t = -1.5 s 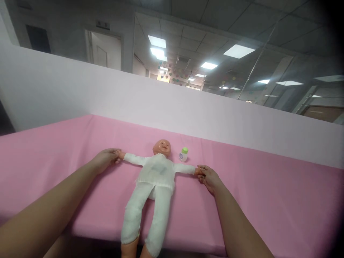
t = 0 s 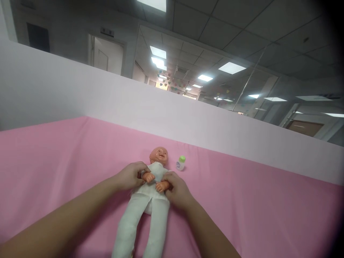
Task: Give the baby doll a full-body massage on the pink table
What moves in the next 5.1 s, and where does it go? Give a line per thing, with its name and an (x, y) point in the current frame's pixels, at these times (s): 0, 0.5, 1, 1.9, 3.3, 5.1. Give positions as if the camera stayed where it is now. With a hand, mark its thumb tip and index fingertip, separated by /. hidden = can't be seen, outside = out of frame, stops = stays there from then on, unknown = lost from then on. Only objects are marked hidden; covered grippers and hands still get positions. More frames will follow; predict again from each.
left hand: (145, 182)/(150, 175) (131, 159)/(127, 160) unknown

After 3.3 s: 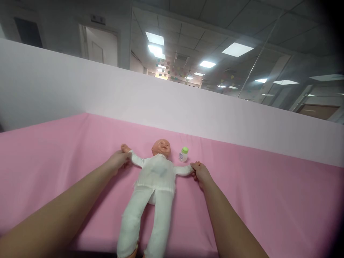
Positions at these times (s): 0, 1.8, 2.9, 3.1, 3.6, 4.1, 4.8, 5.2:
left hand: (135, 153)/(132, 154) (142, 157)/(143, 151) (134, 155)/(131, 155) (135, 154)/(133, 152) (148, 174)/(155, 165) unknown
right hand: (191, 161)/(193, 162) (184, 160)/(187, 154) (190, 164)/(193, 164) (191, 161)/(195, 160) (174, 180)/(164, 173) (193, 157)/(197, 153) (177, 167)/(180, 158) (172, 177)/(170, 168)

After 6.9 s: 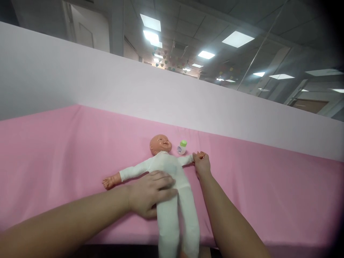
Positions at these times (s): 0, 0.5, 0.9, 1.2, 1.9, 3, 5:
baby doll in white clothes: (168, 176) (164, 176) (165, 178) (166, 177) (167, 176) (160, 172) (160, 173)
left hand: (164, 206)/(179, 192) (157, 169)/(158, 155) (157, 172)/(162, 161) (160, 183)/(162, 168) (158, 181)/(171, 178) (160, 209)/(173, 203) unknown
right hand: (194, 153)/(200, 151) (176, 159)/(177, 149) (174, 162)/(167, 154) (178, 158)/(178, 147) (190, 152)/(198, 147) (191, 154)/(195, 152) (189, 152)/(194, 149)

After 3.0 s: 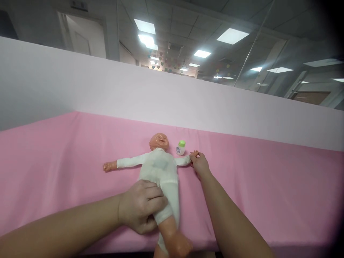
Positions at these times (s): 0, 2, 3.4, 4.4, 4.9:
right hand: (190, 154)/(194, 152) (189, 153)/(193, 149) (191, 153)/(193, 150) (173, 160)/(173, 153) (188, 152)/(189, 152)

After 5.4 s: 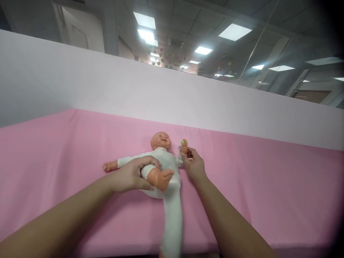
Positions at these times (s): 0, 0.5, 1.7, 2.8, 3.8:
left hand: (154, 191)/(159, 171) (152, 169)/(152, 158) (146, 167)/(151, 157) (149, 170)/(155, 156) (140, 257)/(166, 223)
right hand: (183, 154)/(184, 149) (180, 155)/(181, 148) (172, 161)/(170, 155) (176, 158)/(175, 150) (188, 157)/(194, 149)

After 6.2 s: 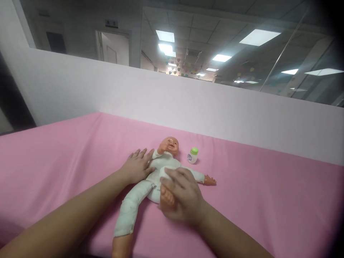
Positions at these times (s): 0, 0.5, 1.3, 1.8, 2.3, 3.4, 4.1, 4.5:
left hand: (154, 168)/(153, 150) (152, 168)/(143, 158) (151, 168)/(158, 152) (151, 168)/(141, 161) (150, 169)/(158, 152) (152, 168)/(143, 157) (152, 168)/(158, 154) (153, 167)/(145, 160)
right hand: (162, 202)/(161, 181) (143, 242)/(145, 240) (174, 178)/(171, 169) (146, 251)/(152, 244) (157, 213)/(153, 199) outside/(148, 244) (172, 179)/(168, 168) (152, 242)/(151, 229)

